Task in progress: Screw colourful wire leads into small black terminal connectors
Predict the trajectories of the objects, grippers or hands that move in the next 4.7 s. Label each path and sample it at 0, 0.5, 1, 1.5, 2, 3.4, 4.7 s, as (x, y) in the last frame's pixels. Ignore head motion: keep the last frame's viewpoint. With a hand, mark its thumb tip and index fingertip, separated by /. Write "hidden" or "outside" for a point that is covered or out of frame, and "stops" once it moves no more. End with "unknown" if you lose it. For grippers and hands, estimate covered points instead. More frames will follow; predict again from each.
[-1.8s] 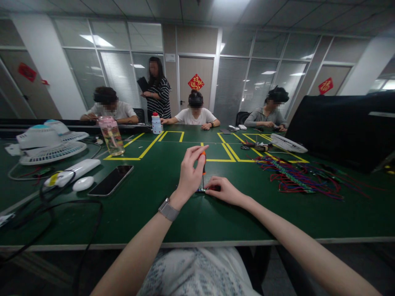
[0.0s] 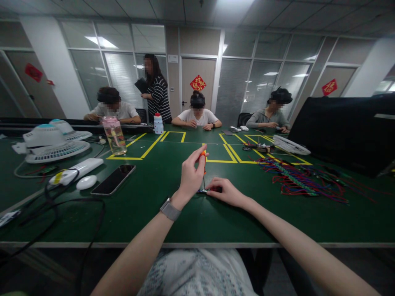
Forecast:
left hand: (205, 156)/(208, 146) (206, 157)/(212, 148) (209, 157)/(213, 150) (211, 159)/(212, 150) (207, 157)/(212, 151) (210, 159)/(212, 153) (205, 157)/(211, 148)

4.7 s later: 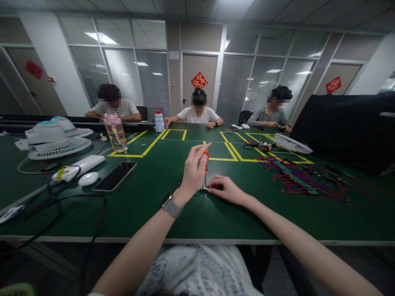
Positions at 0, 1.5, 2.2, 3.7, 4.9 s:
orange-handled screwdriver: (206, 163) (204, 162) (201, 160) (194, 158) (199, 181)
left hand: (206, 154)/(213, 145) (211, 156)/(212, 147) (205, 154)/(207, 143) (197, 151)/(199, 140) (200, 191)/(209, 179)

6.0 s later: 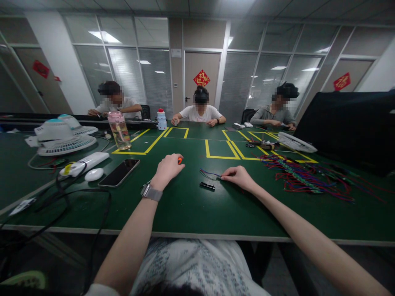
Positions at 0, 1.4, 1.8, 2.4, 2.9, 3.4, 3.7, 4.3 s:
small black terminal connector: (207, 187) (208, 186) (253, 207) (325, 203) (326, 201) (326, 202) (324, 203) hidden
colourful wire lead with small green board: (213, 176) (195, 184) (244, 210) (313, 199) (315, 198) (314, 198) (313, 200) hidden
right hand: (221, 178)/(221, 178) (207, 186)/(206, 189) (261, 213)/(257, 216) (332, 210)/(329, 206) (333, 206)/(333, 205) (333, 208)/(331, 207) (329, 210)/(327, 209) unknown

